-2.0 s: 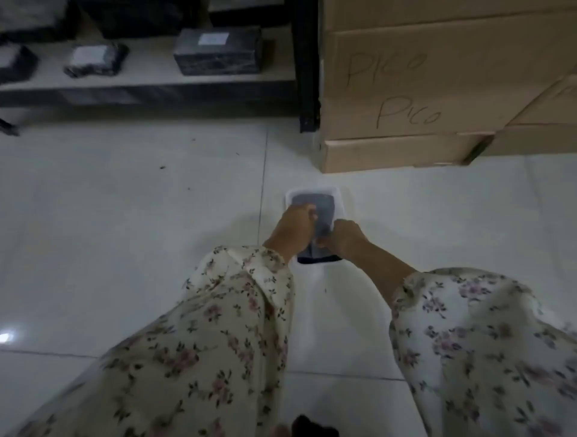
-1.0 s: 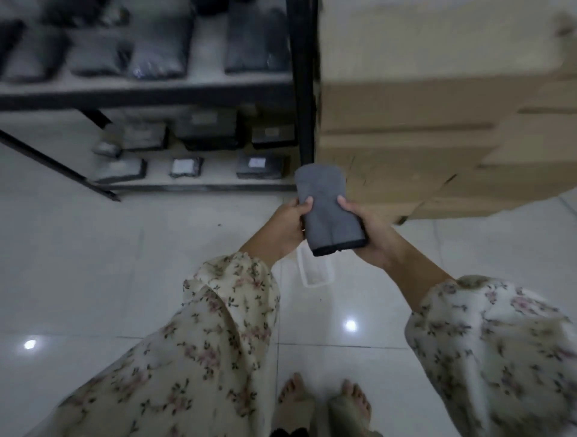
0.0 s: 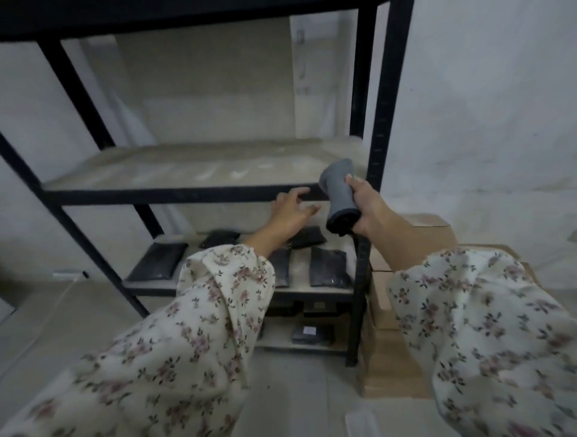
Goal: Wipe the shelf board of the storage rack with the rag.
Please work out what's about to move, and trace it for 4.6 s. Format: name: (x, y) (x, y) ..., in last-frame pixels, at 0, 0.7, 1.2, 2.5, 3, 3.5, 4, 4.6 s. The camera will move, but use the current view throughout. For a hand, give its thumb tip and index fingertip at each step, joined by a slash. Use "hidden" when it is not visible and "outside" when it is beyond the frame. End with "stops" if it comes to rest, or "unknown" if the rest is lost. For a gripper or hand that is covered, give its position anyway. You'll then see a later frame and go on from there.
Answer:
gray rag with black trim: (340, 196) (352, 152) (342, 148) (364, 148) (347, 153) (357, 150) (326, 141) (322, 133)
left hand: (318, 204)/(307, 189) (295, 170)/(298, 160) (295, 172)/(298, 160) (295, 165)/(297, 156) (295, 164)/(298, 156) (293, 161)/(297, 153) (293, 157)/(297, 150) (293, 156)/(297, 149)
right hand: (344, 174)/(332, 186) (349, 162)/(348, 150) (337, 160)/(336, 150) (351, 161)/(364, 144) (341, 163)/(350, 153) (355, 141)/(367, 142) (320, 138)/(327, 143) (317, 127)/(324, 131)

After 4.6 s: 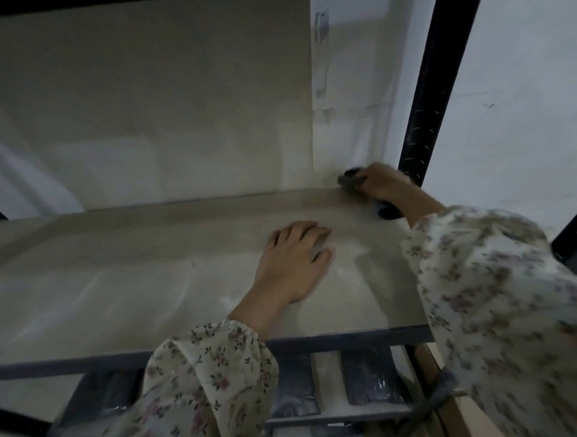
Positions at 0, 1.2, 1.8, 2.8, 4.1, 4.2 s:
gray rag with black trim: (359, 184) (340, 287) (338, 249) (361, 275) (279, 246) (296, 221)
left hand: (329, 245)/(329, 224) (299, 259)/(301, 233) (298, 263)/(303, 236) (293, 284)/(299, 255) (236, 290)/(251, 261) (225, 290)/(242, 262)
right hand: (352, 175)/(359, 177) (352, 298)/(330, 291) (347, 258)/(330, 250) (367, 288)/(347, 273) (268, 243)/(278, 235) (284, 220)/(293, 218)

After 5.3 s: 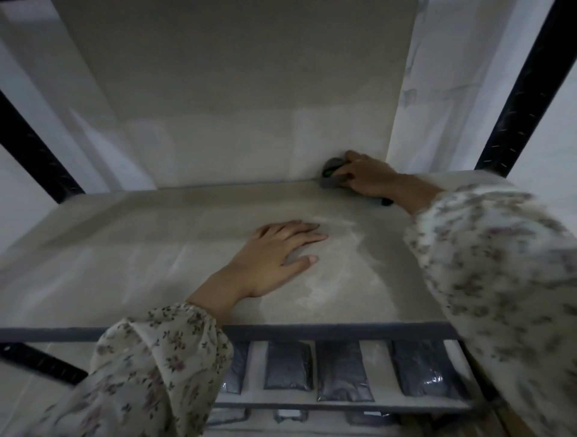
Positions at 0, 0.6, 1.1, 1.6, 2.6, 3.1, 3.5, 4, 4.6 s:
gray rag with black trim: (339, 176) (325, 235) (360, 198) (331, 315) (346, 268) (287, 200) (306, 223) (333, 213) (346, 238)
left hand: (315, 255)/(326, 233) (300, 280)/(310, 254) (287, 289)/(297, 264) (285, 289)/(295, 260) (284, 263)/(294, 244) (280, 186)/(270, 166) (309, 231)/(315, 207) (331, 227)/(335, 207) (342, 248)/(345, 231)
right hand: (338, 176)/(330, 176) (331, 242)/(313, 237) (346, 203)/(342, 197) (341, 326)/(318, 312) (327, 245)/(318, 227) (298, 193)/(324, 189) (385, 297)/(380, 243) (393, 344)/(378, 248) (389, 346)/(379, 246)

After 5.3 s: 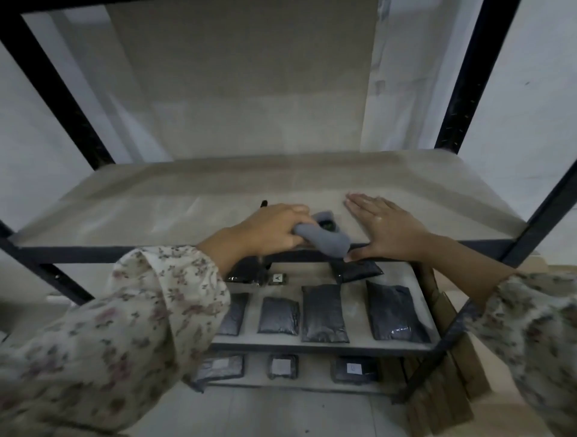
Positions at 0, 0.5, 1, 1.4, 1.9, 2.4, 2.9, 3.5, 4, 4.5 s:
gray rag with black trim: (314, 234) (318, 226) (318, 192) (353, 181) (319, 172) (301, 158) (280, 154) (260, 173) (242, 194) (238, 199)
left hand: (306, 236)/(318, 232) (310, 232)/(319, 223) (301, 168)/(320, 179) (275, 203)/(273, 186) (247, 201)/(251, 191) (236, 197)/(247, 186) (237, 195)/(244, 183) (234, 194)/(242, 184) (214, 213)/(223, 202) (210, 213)/(219, 204)
right hand: (344, 258)/(345, 197) (344, 256)/(344, 197) (323, 167)/(304, 178) (350, 188)/(364, 171) (318, 182)/(330, 166) (293, 149)/(306, 158) (279, 161)/(282, 159) (253, 172)/(252, 175) (246, 200)/(236, 196) (242, 204)/(231, 200)

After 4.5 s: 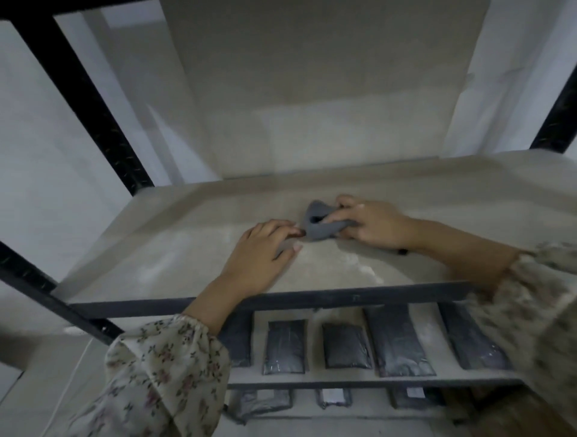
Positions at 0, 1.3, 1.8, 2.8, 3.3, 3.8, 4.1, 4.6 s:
gray rag with black trim: (326, 224) (353, 216) (278, 190) (337, 224) (346, 243) (364, 265) (373, 244) (343, 212)
left hand: (298, 244)/(302, 231) (291, 247)/(299, 229) (268, 170)/(266, 159) (350, 235)/(345, 215) (361, 252)/(352, 235) (350, 227)/(372, 231) (339, 226)/(328, 216) (242, 235)/(245, 218)
right hand: (334, 231)/(317, 226) (341, 218)/(325, 194) (281, 185)/(290, 182) (389, 305)/(382, 230) (388, 302)/(383, 228) (388, 278)/(371, 258) (363, 231)/(369, 225) (333, 223)/(348, 194)

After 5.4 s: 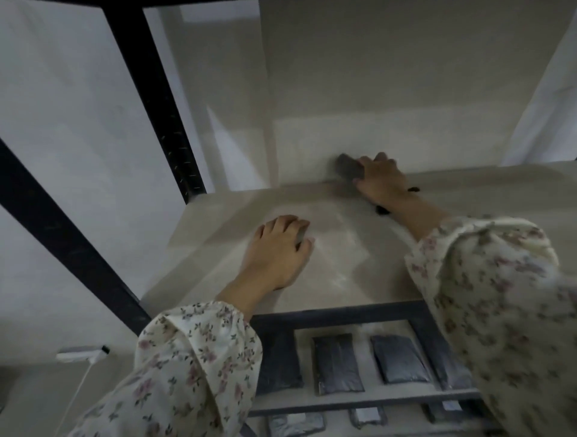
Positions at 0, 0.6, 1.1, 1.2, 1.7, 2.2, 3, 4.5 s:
gray rag with black trim: (357, 174) (333, 225) (354, 268) (350, 208) (326, 242) (367, 237) (354, 231) (253, 201)
left hand: (310, 237)/(307, 218) (305, 247)/(301, 225) (295, 260)/(294, 235) (294, 260)/(295, 235) (293, 262)/(292, 237) (292, 260)/(293, 236) (290, 262)/(292, 237) (255, 253)/(259, 234)
right hand: (356, 179)/(359, 167) (339, 230)/(324, 230) (351, 268)/(337, 264) (340, 205)/(333, 200) (337, 250)/(322, 248) (360, 238)/(346, 238) (353, 225)/(353, 236) (260, 206)/(254, 212)

